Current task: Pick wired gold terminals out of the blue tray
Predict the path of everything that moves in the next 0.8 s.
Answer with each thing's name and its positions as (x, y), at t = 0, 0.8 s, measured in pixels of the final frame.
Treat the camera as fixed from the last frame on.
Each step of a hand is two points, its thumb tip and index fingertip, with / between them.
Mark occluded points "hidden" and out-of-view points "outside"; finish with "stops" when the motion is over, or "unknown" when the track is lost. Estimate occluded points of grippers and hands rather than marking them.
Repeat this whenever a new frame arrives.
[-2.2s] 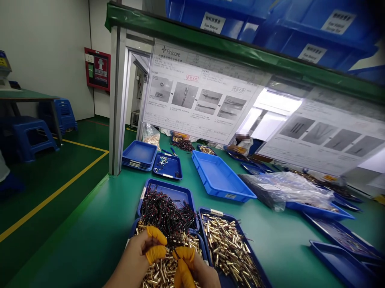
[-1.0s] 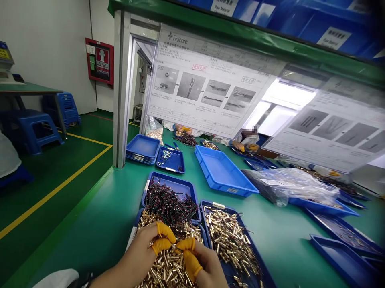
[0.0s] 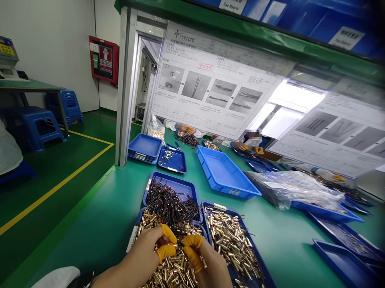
right hand: (187, 247)/(183, 249) (185, 253)/(187, 263)

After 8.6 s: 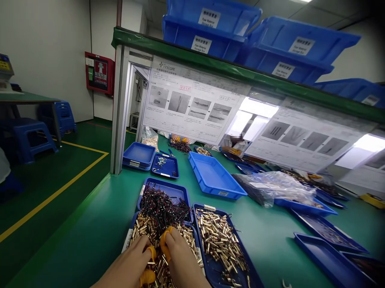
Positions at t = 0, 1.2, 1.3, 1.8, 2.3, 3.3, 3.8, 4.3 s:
left hand: (143, 274)/(156, 264) (165, 253)/(161, 253) (165, 250)/(161, 251) (160, 244)/(161, 248) (161, 239)/(161, 238) (164, 237)/(166, 239) (159, 245)/(166, 247) (157, 248)/(164, 250)

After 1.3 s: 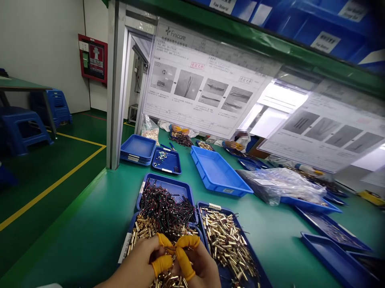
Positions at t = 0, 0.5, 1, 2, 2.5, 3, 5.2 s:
left hand: (168, 261)/(164, 262) (162, 254)/(164, 258) (164, 249)/(164, 248) (167, 246)/(169, 249) (162, 254)/(170, 258) (159, 257)/(167, 261) (164, 253)/(169, 259)
right hand: (177, 248)/(176, 248) (166, 256)/(165, 260) (170, 257)/(167, 254) unknown

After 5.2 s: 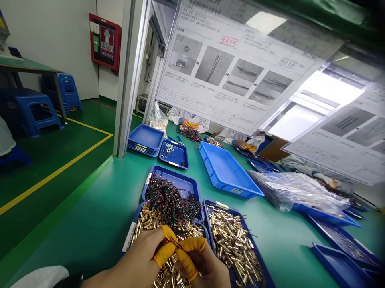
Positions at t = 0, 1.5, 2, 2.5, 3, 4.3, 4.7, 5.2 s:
wired gold terminal: (177, 245) (162, 232) (172, 240) (176, 247) (180, 245) hidden hidden hidden
left hand: (169, 247)/(173, 253) (169, 239)/(173, 238) (169, 242)/(175, 241) (167, 246)/(175, 248) (169, 247)/(173, 249) outside/(178, 287) (169, 278)/(169, 279) (166, 245)/(176, 246)

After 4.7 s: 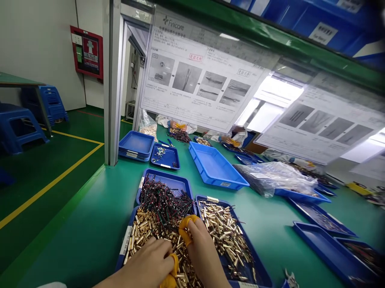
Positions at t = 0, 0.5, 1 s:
wired gold terminal: hidden (175, 235) (168, 244)
left hand: (167, 274)/(167, 275) (161, 242)/(170, 241) (163, 243)/(163, 250)
right hand: (193, 238)/(181, 235) (179, 241)/(178, 237) (166, 247)/(167, 251)

